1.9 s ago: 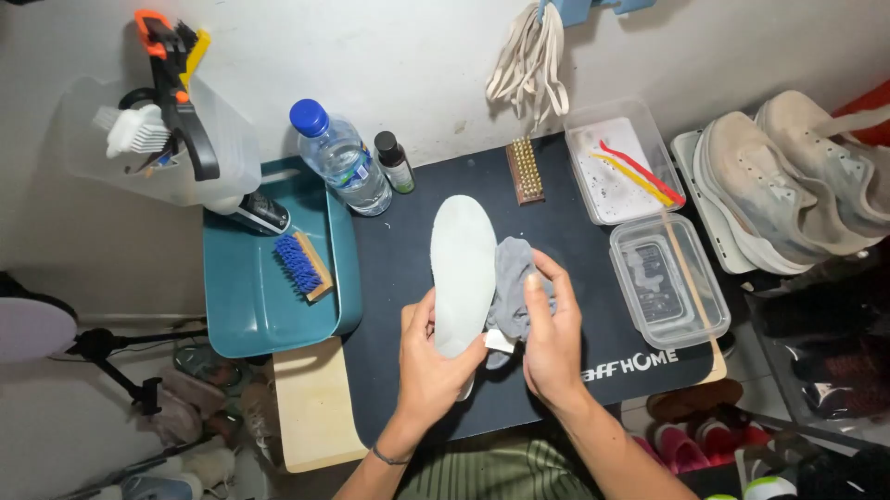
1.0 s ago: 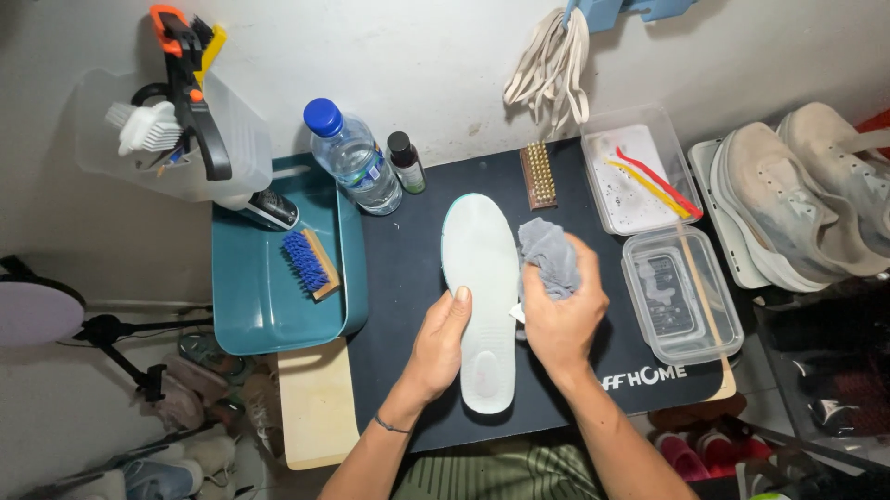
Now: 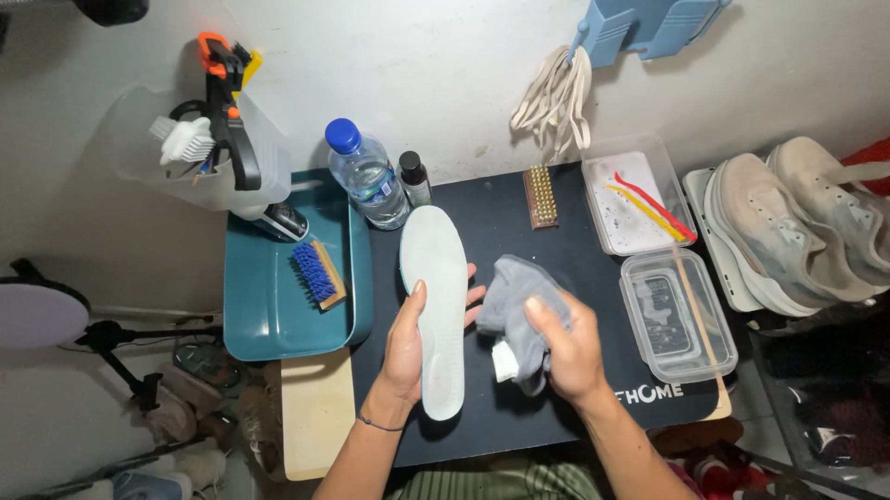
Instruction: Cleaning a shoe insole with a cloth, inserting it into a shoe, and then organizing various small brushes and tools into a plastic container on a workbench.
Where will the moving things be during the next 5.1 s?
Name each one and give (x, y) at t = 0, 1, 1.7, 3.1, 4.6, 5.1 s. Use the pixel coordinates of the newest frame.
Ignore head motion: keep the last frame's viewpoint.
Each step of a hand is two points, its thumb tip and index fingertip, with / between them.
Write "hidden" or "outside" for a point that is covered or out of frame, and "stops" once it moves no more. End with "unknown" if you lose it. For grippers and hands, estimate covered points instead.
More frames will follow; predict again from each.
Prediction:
pale insole with teal edge: (437, 308) (480, 325) (502, 310) (513, 279) outside outside
grey cloth: (519, 314) (501, 206) stops
beige laceless sneaker: (832, 203) (832, 203) (832, 203) (832, 203) (832, 203) (873, 216)
left hand: (421, 282)/(448, 261) (473, 297)/(495, 307) (502, 306)/(514, 304) (450, 243)/(461, 242) outside/(868, 163) outside
right hand: (527, 297)/(526, 317) (493, 275)/(501, 270) (521, 259)/(515, 265) (572, 304)/(570, 262) outside outside

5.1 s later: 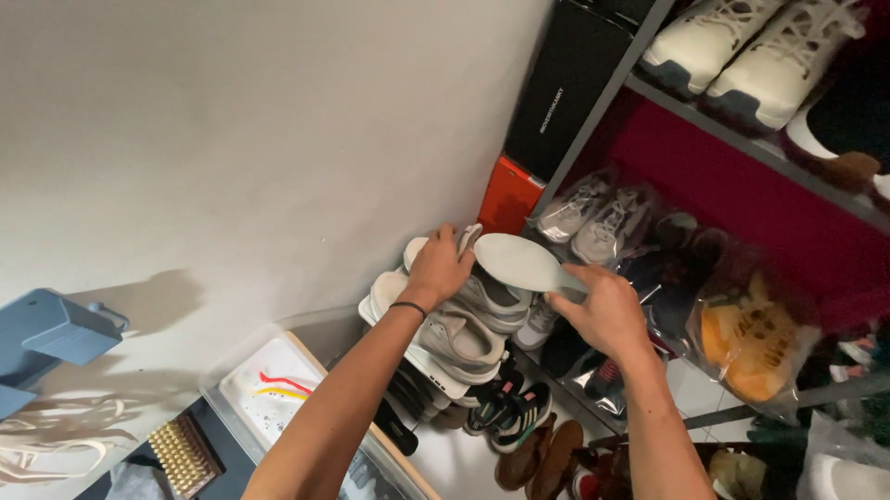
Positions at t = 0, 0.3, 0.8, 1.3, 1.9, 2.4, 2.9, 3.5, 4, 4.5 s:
pale insole with teal edge: (528, 267) (529, 268) (528, 275) (529, 287) (512, 252) (503, 243) (541, 271) (412, 485) outside outside
beige laceless sneaker: (480, 285) (477, 284) (475, 288) (470, 274) (476, 280) (481, 273) (494, 312) outside outside outside
left hand: (468, 252)/(454, 235) (442, 249)/(436, 244) (432, 241)/(420, 247) (467, 263)/(459, 273) (462, 295)/(465, 278) (463, 275)/(466, 270) (457, 326)/(468, 318) outside/(354, 456) outside outside
right hand: (551, 297)/(564, 268) (552, 300)/(564, 268) (542, 306)/(559, 266) (535, 317)/(545, 267) (516, 282)/(534, 252) (520, 269)/(531, 238) (531, 313)/(556, 264) outside/(409, 473) outside outside

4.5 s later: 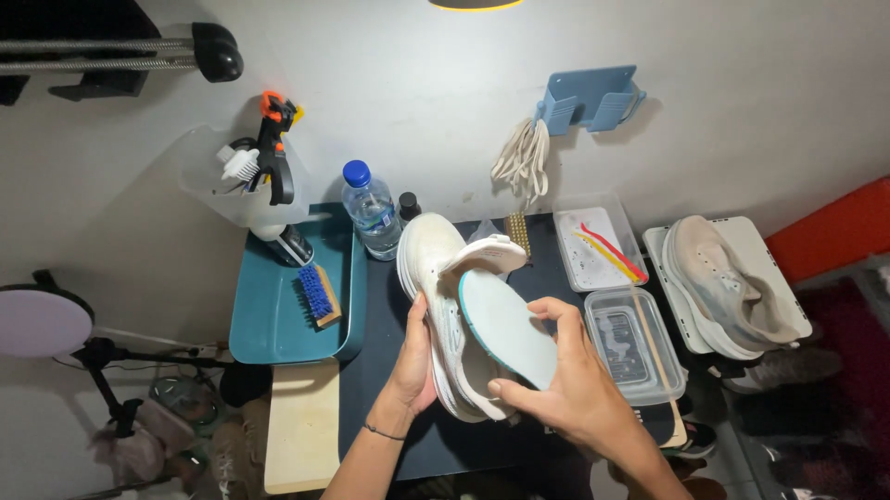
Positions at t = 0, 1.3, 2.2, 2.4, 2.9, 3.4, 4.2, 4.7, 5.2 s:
pale insole with teal edge: (509, 331) (556, 432) (489, 355) (484, 350) (482, 359) (489, 353) (483, 361) (489, 349) (494, 336)
beige laceless sneaker: (448, 312) (460, 315) (455, 310) (462, 316) (466, 318) (471, 322) (466, 315) (476, 321) (474, 318)
left hand: (423, 292)/(473, 280) (438, 298)/(479, 289) (425, 290)/(481, 289) (436, 294)/(491, 298) (437, 295)/(490, 303) (445, 299)/(490, 304) (436, 291)/(487, 300) (449, 298)/(491, 303) (446, 295)/(487, 296)
right hand: (496, 389)/(534, 311) (494, 359)/(511, 377) (520, 426)/(498, 384) (502, 399)/(486, 360) (485, 404)/(482, 404) (489, 407)/(486, 415) (497, 381)/(489, 378) (517, 426)/(510, 425) (486, 402)/(498, 416)

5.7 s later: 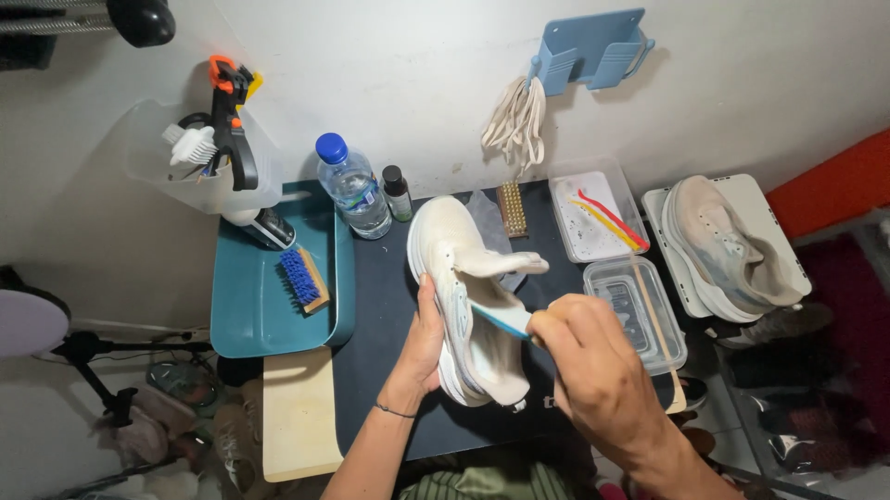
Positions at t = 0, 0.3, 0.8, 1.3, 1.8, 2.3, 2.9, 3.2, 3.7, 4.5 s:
pale insole with teal edge: (502, 311) (510, 341) (511, 348) (513, 348) (521, 349) (518, 340) (512, 341) (509, 341) (503, 342) hidden
left hand: (427, 275)/(464, 266) (414, 279)/(456, 263) (424, 285)/(447, 264) (422, 286)/(440, 268) (433, 290)/(451, 266) (426, 286)/(454, 266) (448, 283)/(461, 276) (450, 277)/(463, 273) (435, 274)/(473, 268) (451, 260)/(465, 267)
right hand: (561, 329)/(534, 327) (522, 405)/(540, 391) (512, 380)/(537, 374) (532, 387)/(544, 394) (515, 368)/(535, 340) (529, 376)/(540, 350) (493, 328)/(494, 327) (501, 331)/(498, 334) (515, 393)/(512, 375) (499, 381)/(507, 366)

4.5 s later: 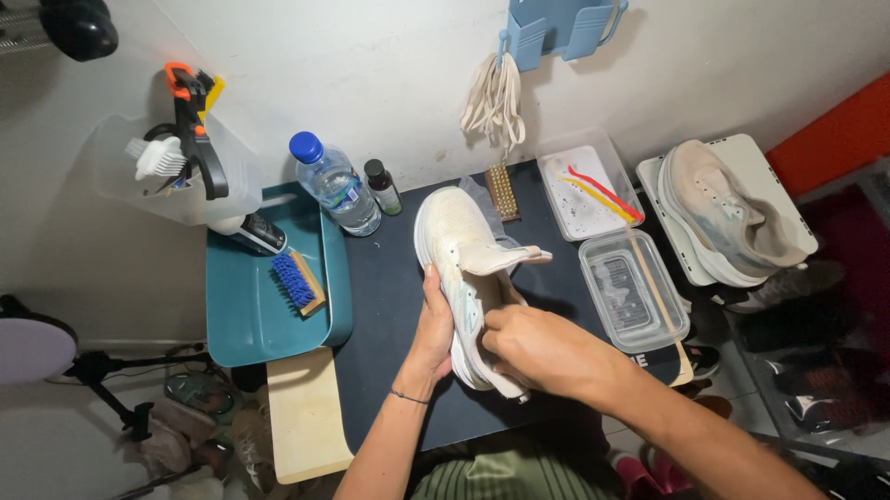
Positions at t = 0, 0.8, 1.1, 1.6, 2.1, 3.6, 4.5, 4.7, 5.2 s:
beige laceless sneaker: (466, 283) (462, 284) (454, 283) (462, 283) (460, 272) (818, 142) (784, 171) (777, 175) (786, 169)
left hand: (433, 251)/(453, 256) (423, 265)/(475, 256) (411, 266)/(468, 265) (422, 264)/(475, 260) (420, 268)/(453, 247) (782, 129)/(719, 108) (794, 132)/(784, 125) (794, 138)/(778, 136) (820, 120)/(807, 121)
right hand: (498, 367)/(504, 351) (480, 417)/(482, 386) (495, 423)/(494, 360) (506, 400)/(491, 377) (481, 379)/(518, 352) (842, 214)/outside (798, 217)/(839, 214) (798, 221)/(831, 214) (809, 221)/(821, 216)

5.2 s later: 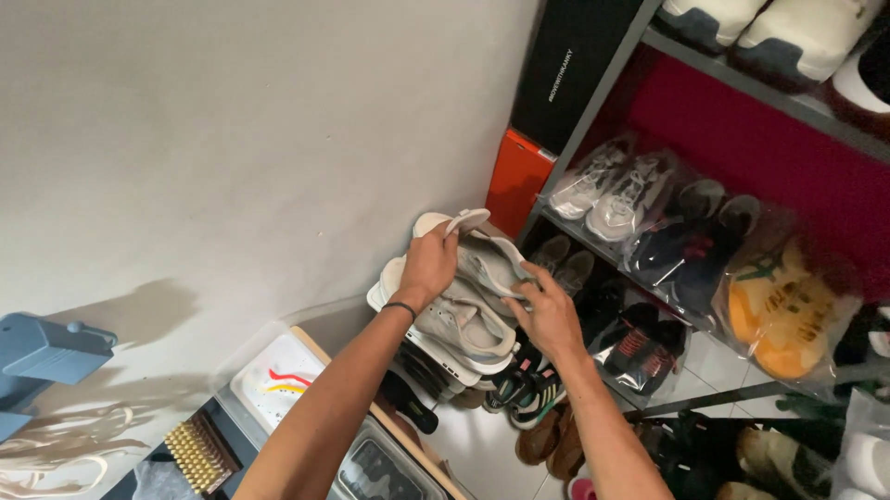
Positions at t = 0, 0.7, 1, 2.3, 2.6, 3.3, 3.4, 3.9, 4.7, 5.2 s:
grey cloth: (164, 482) (164, 482) (164, 482) (164, 482) (164, 482) (164, 482) (164, 482) (164, 482) outside outside
left hand: (454, 231)/(454, 225) (467, 241)/(460, 232) (472, 246)/(464, 245) (476, 320)/(471, 323) (487, 335)/(472, 348) outside outside outside outside outside
right hand: (508, 300)/(513, 292) (513, 298)/(515, 293) (513, 296)/(517, 293) (497, 330)/(503, 335) (501, 348)/(518, 363) outside outside outside outside outside

